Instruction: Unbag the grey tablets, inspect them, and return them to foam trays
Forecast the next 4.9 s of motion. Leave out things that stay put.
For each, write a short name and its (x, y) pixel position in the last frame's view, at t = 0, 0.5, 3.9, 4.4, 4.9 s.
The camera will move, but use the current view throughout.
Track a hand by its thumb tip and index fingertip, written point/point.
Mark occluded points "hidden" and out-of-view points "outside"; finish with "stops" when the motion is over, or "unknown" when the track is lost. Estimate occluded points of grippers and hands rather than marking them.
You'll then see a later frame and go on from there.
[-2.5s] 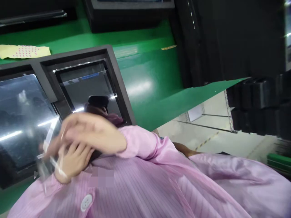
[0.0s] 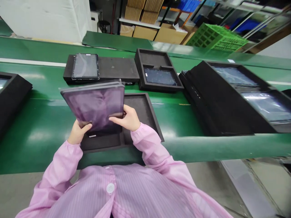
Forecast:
grey tablet: (96, 109) (108, 113) (112, 108) (113, 107) (101, 109)
grey tablet: (93, 88) (113, 108) (120, 107) (120, 106) (106, 107)
right hand: (108, 119)/(114, 113) (105, 126)/(113, 124) (111, 125)/(121, 119) (109, 128)/(122, 119) (111, 149)/(121, 140)

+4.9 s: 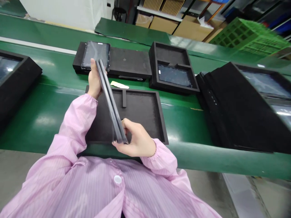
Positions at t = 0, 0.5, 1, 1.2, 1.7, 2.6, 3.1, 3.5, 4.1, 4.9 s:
grey tablet: (108, 102) (107, 100) (109, 100) (113, 104) (118, 113) (121, 119) (121, 118) (115, 100) (114, 107) (121, 116)
grey tablet: (114, 101) (112, 99) (115, 99) (119, 103) (125, 112) (127, 118) (127, 118) (123, 97) (121, 107) (129, 115)
left hand: (87, 55)/(104, 72) (95, 62)/(108, 73) (100, 63)/(111, 73) (104, 65)/(116, 76) (109, 76)/(127, 82) (117, 78)/(140, 76) (111, 79)/(113, 78) unknown
right hand: (114, 144)/(125, 136) (114, 145)/(122, 136) (115, 141)/(123, 136) (115, 137)/(126, 135) (119, 136)/(128, 134) (110, 132)/(117, 105) (111, 131)/(117, 107) (114, 134)/(114, 114) (123, 152)/(117, 109) (125, 148)/(126, 111)

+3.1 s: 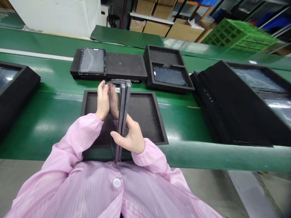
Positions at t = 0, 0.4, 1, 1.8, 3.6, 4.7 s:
grey tablet: (119, 120) (112, 103) (110, 110) (118, 119) (103, 101) (113, 108)
grey tablet: (125, 120) (119, 100) (117, 109) (125, 117) (108, 99) (121, 102)
right hand: (110, 133)/(114, 110) (112, 137)/(111, 117) (120, 153)/(113, 112) (123, 149)/(123, 113) (111, 135)/(110, 115) (124, 118)/(121, 117)

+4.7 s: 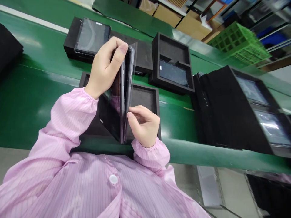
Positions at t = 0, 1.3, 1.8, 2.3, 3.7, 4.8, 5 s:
grey tablet: (117, 100) (118, 91) (116, 89) (116, 87) (118, 87) (122, 92) (122, 93)
grey tablet: (129, 94) (129, 86) (125, 86) (124, 84) (126, 84) (135, 86) (135, 86)
right hand: (128, 113)/(124, 112) (125, 110)/(124, 111) (124, 105)/(120, 109) (123, 106)/(119, 108) (121, 109)/(125, 108) (131, 114)/(129, 116) (130, 116)/(129, 116)

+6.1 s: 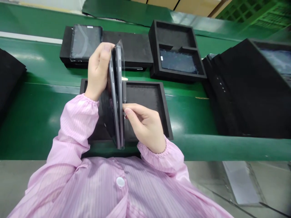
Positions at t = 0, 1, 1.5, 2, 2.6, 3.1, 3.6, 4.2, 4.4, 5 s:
grey tablet: (112, 100) (116, 124) (116, 124) (118, 123) (117, 129) (109, 125) hidden hidden hidden hidden
grey tablet: (120, 97) (124, 125) (124, 124) (127, 124) (126, 129) (118, 126) (105, 96) (109, 97) (112, 96) (106, 94)
clear plastic film: hidden hidden hidden hidden hidden hidden (105, 96) (108, 97) (92, 93) (57, 118)
left hand: (108, 47)/(116, 54) (120, 105)/(118, 36) unknown
right hand: (126, 109)/(117, 112) (119, 106)/(120, 56) (122, 109)/(123, 62) (128, 101)/(124, 65) (130, 102)/(124, 75) (125, 95)/(129, 72) (124, 88)/(119, 95) (129, 96)/(129, 99) (96, 119)/(94, 123) (69, 145)/(76, 147)

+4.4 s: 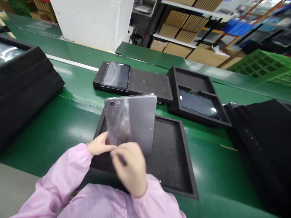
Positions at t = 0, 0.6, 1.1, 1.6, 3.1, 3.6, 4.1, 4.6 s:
grey tablet: hidden hidden hidden hidden (109, 128) (123, 131) (133, 137) (136, 136)
grey tablet: (132, 125) (127, 122) (126, 121) (128, 127) (138, 136) (219, 159) (181, 156) (179, 153)
clear plastic film: (118, 122) (75, 136) (118, 122) (127, 126) (137, 135) hidden hidden hidden
clear plastic film: hidden hidden hidden hidden (109, 125) (123, 131) (133, 137) (136, 137)
left hand: (118, 147)/(119, 135) (118, 144)/(117, 133) (119, 143)/(118, 131) (117, 145)/(118, 132) (116, 143)/(113, 134) (118, 138)/(113, 133) (126, 147)/(121, 141) (127, 158)/(125, 146)
right hand: (117, 151)/(115, 155) (79, 171)/(84, 175) (142, 139)/(140, 142) (139, 147)/(140, 145) (157, 147)/(155, 147) (238, 168)/(240, 170) (166, 157)/(164, 155) (157, 145)/(155, 147)

